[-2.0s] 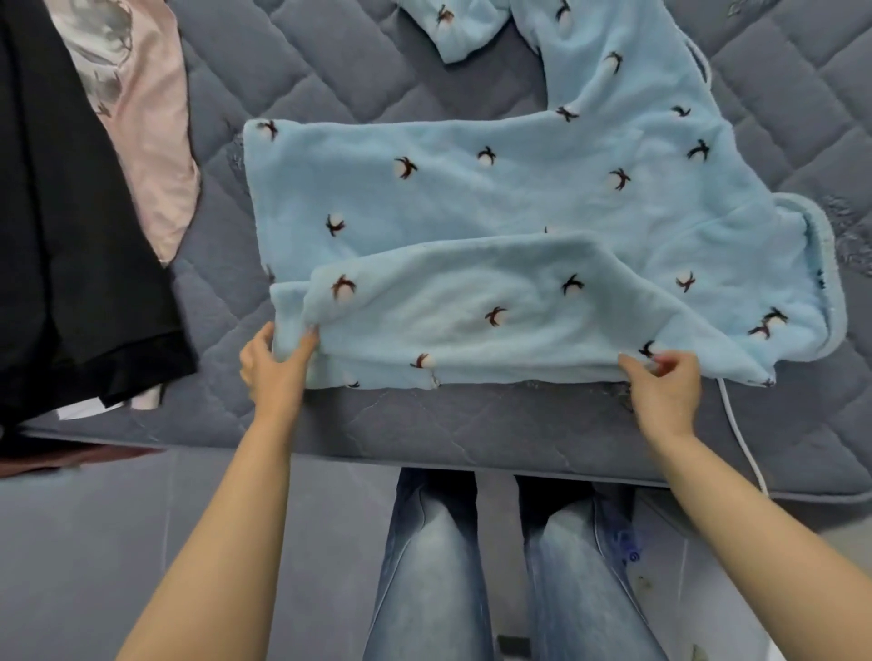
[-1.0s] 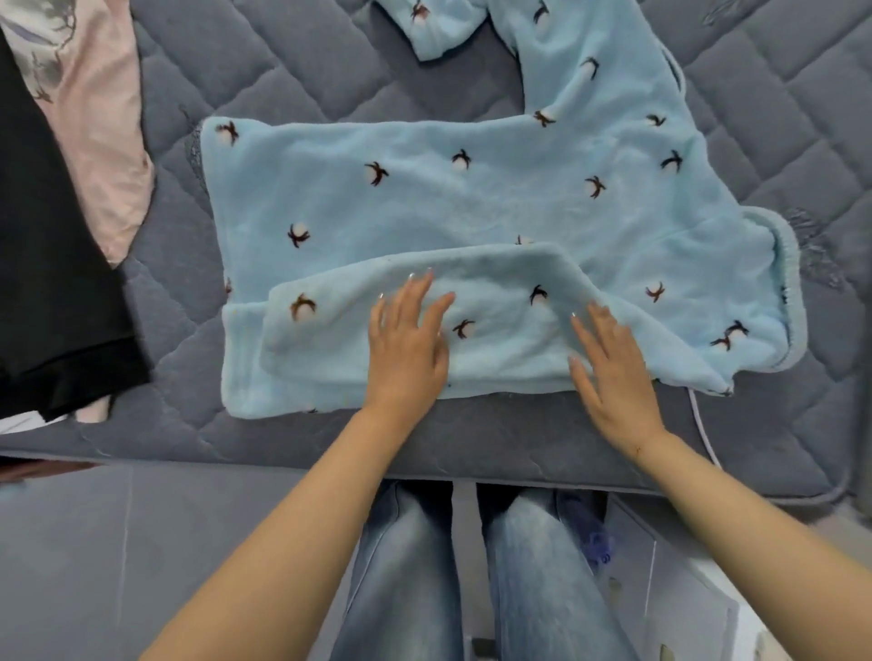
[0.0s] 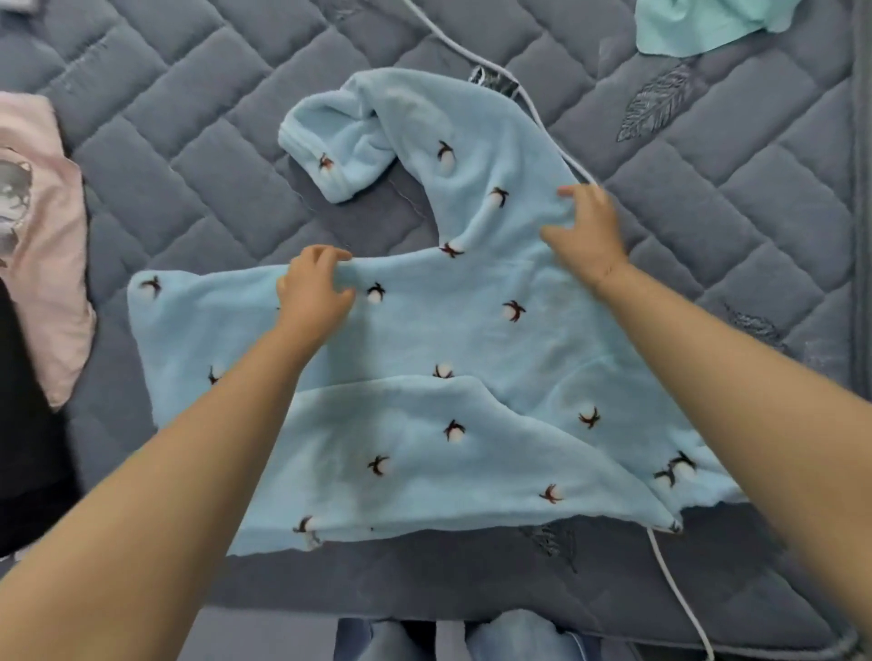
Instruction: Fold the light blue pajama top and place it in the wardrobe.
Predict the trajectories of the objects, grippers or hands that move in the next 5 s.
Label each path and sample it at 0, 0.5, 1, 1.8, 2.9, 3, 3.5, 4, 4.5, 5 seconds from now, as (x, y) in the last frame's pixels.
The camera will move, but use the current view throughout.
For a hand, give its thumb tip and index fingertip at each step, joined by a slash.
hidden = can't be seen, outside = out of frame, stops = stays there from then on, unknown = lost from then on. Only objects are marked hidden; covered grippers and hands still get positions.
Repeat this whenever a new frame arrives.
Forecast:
light blue pajama top: (436, 375) (421, 382) (421, 431) (413, 431) (413, 435) (423, 444) (424, 437) (427, 441) (436, 436) (421, 432)
left hand: (346, 289)/(345, 256) (290, 309)/(269, 292) (214, 460)/(207, 397) (249, 415)/(237, 374) (347, 423)/(363, 382) (336, 467)/(347, 422) (245, 440)/(259, 403) (287, 496)/(237, 509) (392, 442)/(374, 393) (563, 403)/(564, 359)
right hand: (546, 232)/(560, 196) (455, 259)/(447, 251) (482, 438)/(454, 403) (322, 429)/(314, 391) (586, 382)/(595, 393) (601, 376)/(610, 392) (568, 355)/(584, 360) (455, 461)/(422, 417) (518, 414)/(530, 362) (655, 530)/(661, 524)

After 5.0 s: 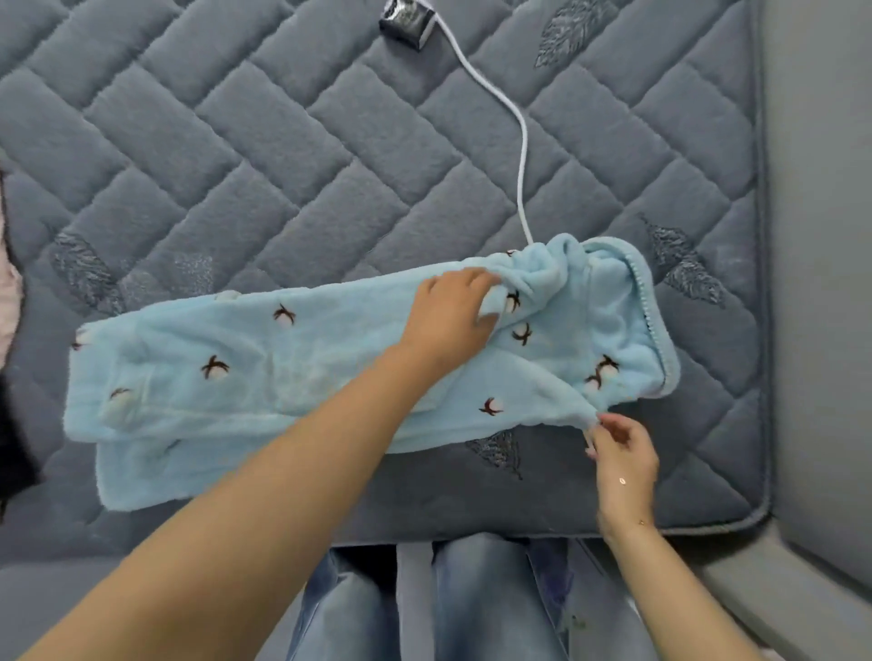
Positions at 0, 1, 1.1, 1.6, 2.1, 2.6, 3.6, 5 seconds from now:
light blue pajama top: (368, 354) (401, 378) (350, 382) (179, 396) (136, 399) (167, 405) (212, 389) (156, 414)
left hand: (497, 310)/(497, 271) (493, 236)/(511, 232) (381, 233)/(418, 216) (29, 337)/(67, 318) outside (54, 511)/(63, 497) (248, 372)/(199, 358) (63, 448)/(28, 450)
right hand: (591, 424)/(595, 417) (549, 413)/(586, 391) (461, 436)/(517, 415) (106, 514)/(75, 474) (146, 459)/(108, 451) (111, 290)/(130, 295) (226, 325)/(216, 292) (55, 382)/(34, 361)

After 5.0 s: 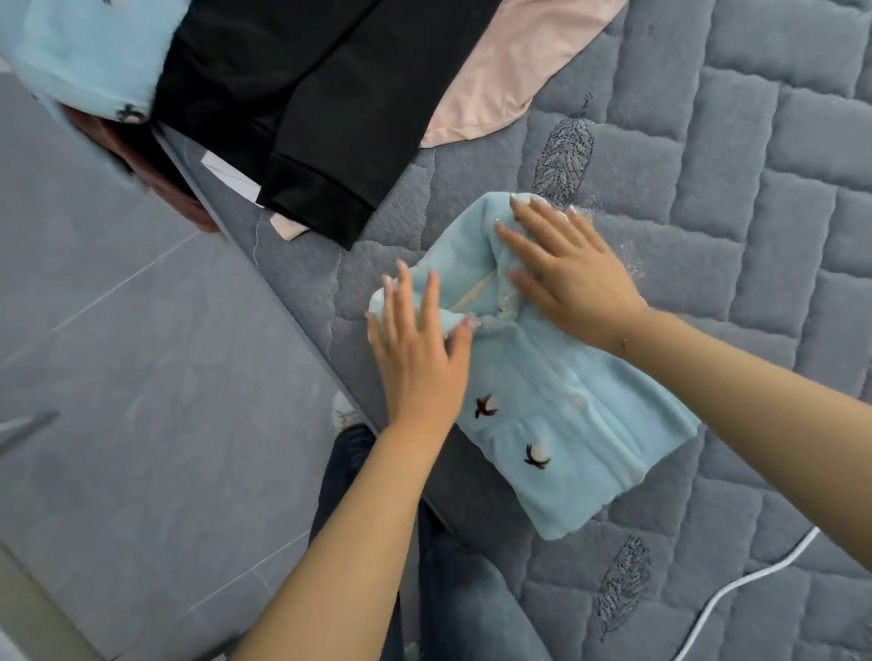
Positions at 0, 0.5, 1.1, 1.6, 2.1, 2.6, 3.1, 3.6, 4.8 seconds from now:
light blue pajama top: (538, 368) (544, 365) (545, 376) (108, 614) hidden hidden hidden hidden hidden
left hand: (464, 314)/(424, 269) (452, 384)/(370, 373) (514, 386)/(498, 378) outside/(34, 492) unknown
right hand: (516, 265)/(507, 222) (597, 293)/(602, 242) (586, 331)/(580, 320) (150, 592)/(238, 458) unknown

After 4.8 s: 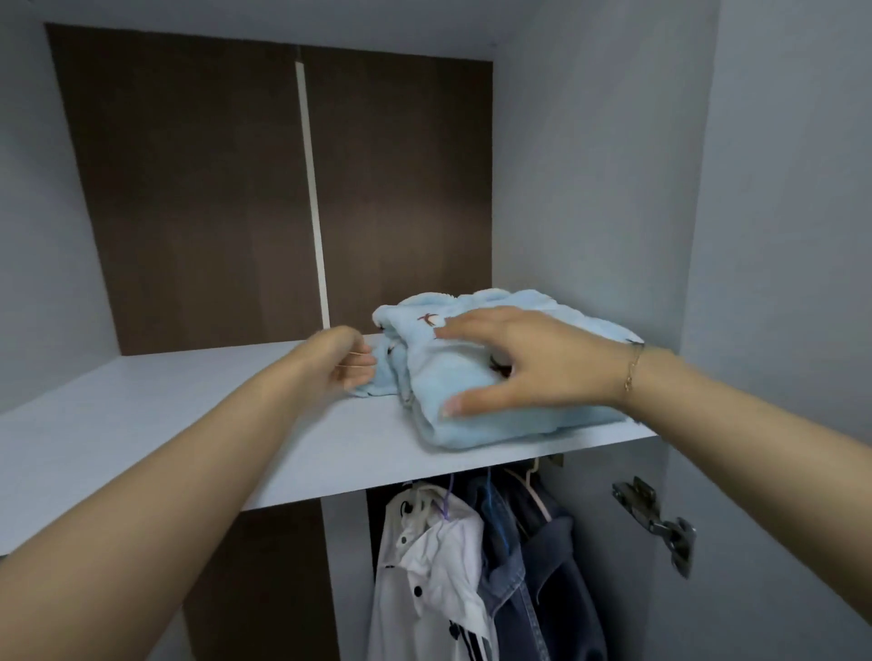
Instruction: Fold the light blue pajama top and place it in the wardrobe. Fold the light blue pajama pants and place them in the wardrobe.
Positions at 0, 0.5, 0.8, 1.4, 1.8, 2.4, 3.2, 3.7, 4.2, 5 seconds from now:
light blue pajama top: (497, 361) (516, 350) (528, 335) (518, 368) (533, 351) (533, 351) hidden hidden hidden hidden
left hand: (361, 346)/(371, 355) (405, 302)/(422, 328) (421, 288)/(436, 299) (513, 346)/(501, 326) (520, 403)/(506, 327) unknown
right hand: (446, 398)/(434, 334) (473, 422)/(440, 350) (481, 408)/(465, 334) (552, 327)/(535, 337) (663, 412)/(669, 330) unknown

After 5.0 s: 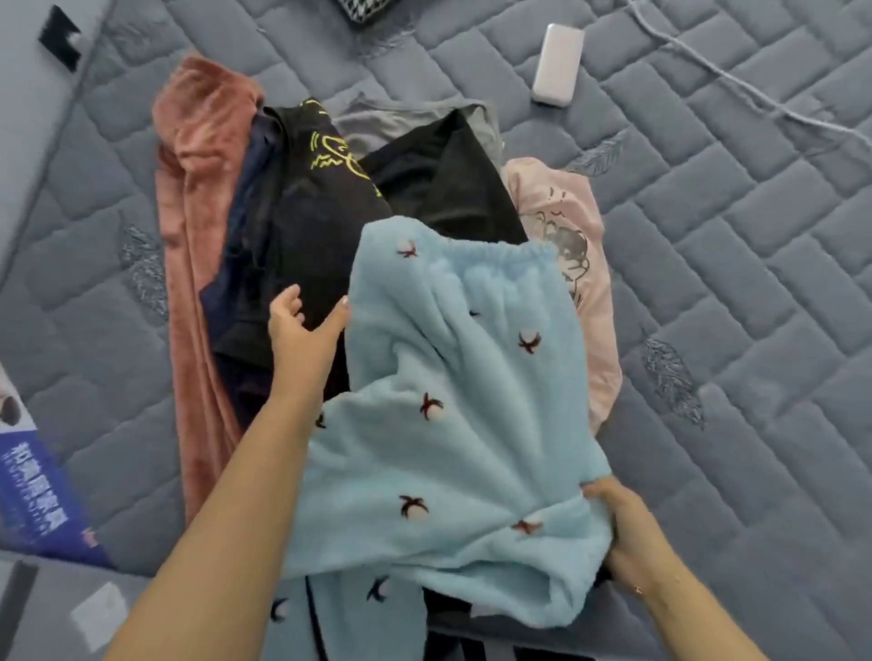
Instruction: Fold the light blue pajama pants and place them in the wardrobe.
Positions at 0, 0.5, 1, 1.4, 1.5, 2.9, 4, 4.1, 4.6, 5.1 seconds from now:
light blue pajama pants: (443, 457) (446, 468) (506, 462) (669, 478) (707, 486) (768, 514) (819, 498) (815, 500) (815, 505) (780, 472)
left hand: (347, 297)/(302, 286) (495, 290)/(457, 288) (712, 342)/(712, 333) outside outside outside (763, 480)/(696, 430) (732, 522)/(665, 508) (756, 376)/(744, 398) (599, 322)/(572, 297)
right hand: (569, 493)/(548, 468) (562, 316)/(563, 324) (811, 490)/(827, 468) outside outside outside (785, 596)/(777, 582) (767, 591)/(764, 578) (760, 499)/(728, 489) (613, 416)/(610, 415)

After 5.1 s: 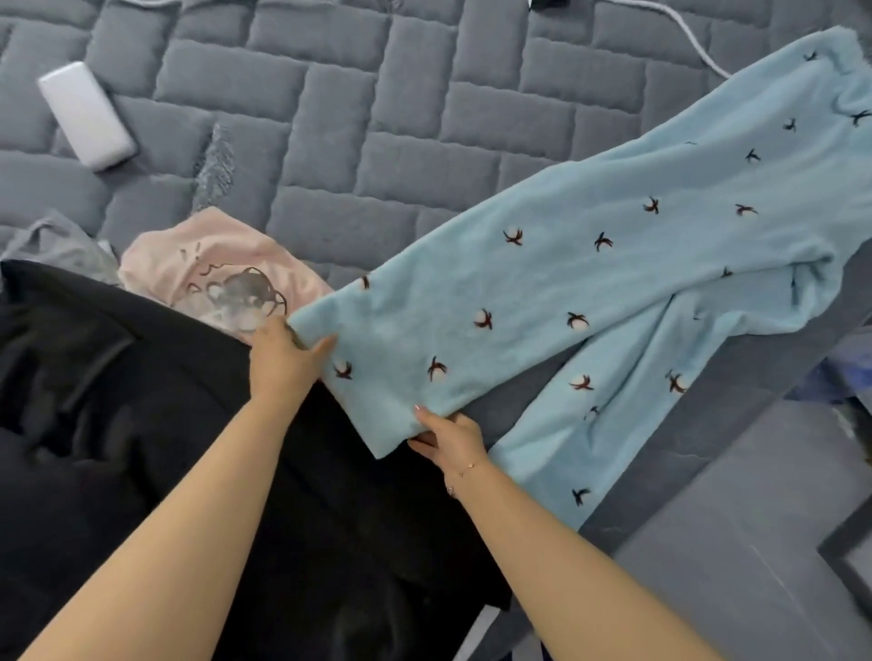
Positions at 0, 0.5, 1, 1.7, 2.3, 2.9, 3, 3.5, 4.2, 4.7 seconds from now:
light blue pajama pants: (613, 273) (610, 263) (610, 263) (635, 260) (614, 246) (621, 264) (634, 260) (679, 253) (592, 251) (589, 285)
left hand: (333, 333)/(298, 328) (362, 352)/(331, 330) (683, 466)/(674, 459) (687, 547)/(647, 555) (625, 475)/(617, 467) (667, 491)/(633, 487) (702, 506)/(676, 494) (740, 586)/(692, 545) (445, 273)/(393, 310) (417, 410)/(410, 430)
right hand: (411, 405)/(418, 398) (492, 417)/(494, 398) (765, 453)/(748, 440) (791, 370)/(783, 355) (710, 344)/(699, 348) (772, 337)/(728, 341) (828, 334)/(774, 339) outside (650, 148)/(639, 147) (462, 267)/(444, 248)

